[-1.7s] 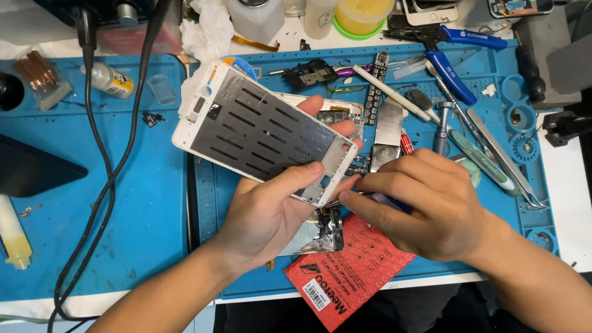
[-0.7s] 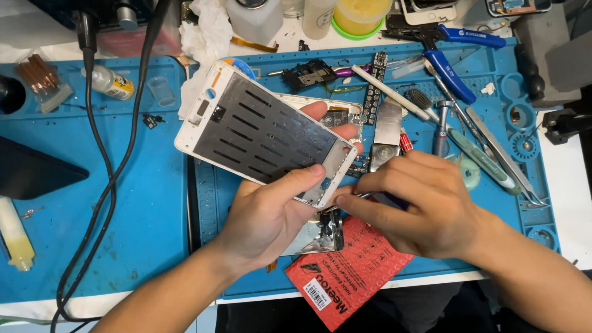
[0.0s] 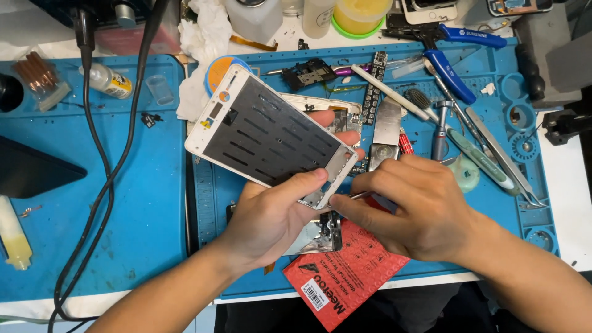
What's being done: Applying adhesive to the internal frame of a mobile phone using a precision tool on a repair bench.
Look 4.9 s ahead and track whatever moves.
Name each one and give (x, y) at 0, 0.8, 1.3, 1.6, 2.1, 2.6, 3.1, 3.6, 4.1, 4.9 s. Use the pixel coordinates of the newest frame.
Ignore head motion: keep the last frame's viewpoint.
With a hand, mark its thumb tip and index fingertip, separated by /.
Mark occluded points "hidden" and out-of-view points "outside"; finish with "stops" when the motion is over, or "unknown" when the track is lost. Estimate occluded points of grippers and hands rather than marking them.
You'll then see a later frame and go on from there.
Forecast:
thin metal precision tool: (361, 195) (353, 195) (346, 200) (345, 201) (353, 199) (351, 200) (359, 200) (359, 200) (359, 199) hidden
right hand: (348, 204)/(334, 198) (329, 205)/(355, 197) (338, 204)/(325, 196) (334, 203)/(321, 198) (333, 208)/(351, 202) (334, 204)/(315, 199) (335, 211)/(354, 215) (373, 190)/(355, 179) (356, 195)/(325, 199) (347, 203)/(327, 199)

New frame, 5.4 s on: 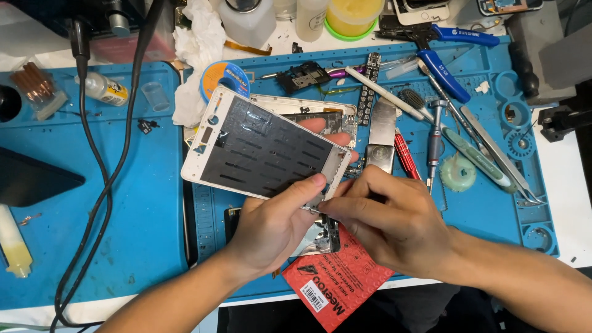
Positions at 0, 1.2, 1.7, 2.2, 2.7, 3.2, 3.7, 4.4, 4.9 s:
white phone frame with dark slotted plate: (265, 151) (272, 152) (272, 150) (278, 157) (270, 151) (274, 155) (283, 170) (284, 164) (283, 171)
thin metal precision tool: hidden hidden hidden hidden (394, 168) (367, 171) (370, 171) (379, 175) (373, 175)
left hand: (318, 178)/(319, 126) (319, 178)/(325, 139) (317, 174)/(326, 137) (312, 175)/(338, 149) (315, 174)/(328, 135) (324, 185)/(327, 139) (332, 191)/(335, 152) (332, 193)/(336, 150) (332, 193)/(336, 157)
right hand: (344, 206)/(326, 205) (367, 184)/(354, 180) (404, 172)/(354, 165) (375, 176)/(363, 164) (383, 172)/(358, 135) (362, 184)/(355, 169) (361, 182)/(352, 167) (367, 186)/(358, 168) (360, 183)/(352, 171)

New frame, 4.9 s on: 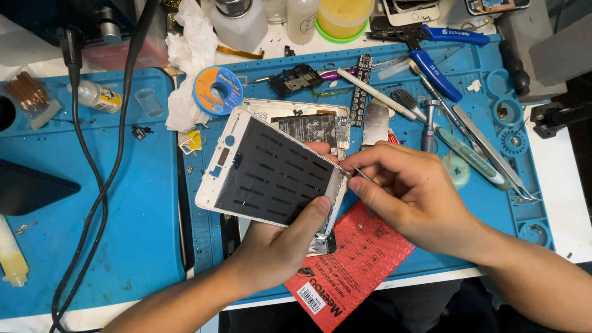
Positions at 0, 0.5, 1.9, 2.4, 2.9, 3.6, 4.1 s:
white phone frame with dark slotted plate: (274, 173) (281, 187) (283, 175) (288, 177) (289, 175) (281, 166) (275, 165)
thin metal precision tool: (364, 175) (361, 177) (382, 163) hidden hidden hidden (435, 222)
left hand: (323, 194)/(326, 158) (324, 204)/(332, 176) (330, 203)/(330, 158) (334, 206)/(335, 158) (332, 210)/(322, 228) (324, 198)/(336, 156) (288, 164)/(329, 149)
right hand: (351, 183)/(343, 172) (351, 185)/(351, 187) (364, 165)/(361, 165) (348, 182)/(351, 166) (361, 181)/(351, 176) (371, 162)/(359, 151) (385, 144)/(365, 104)

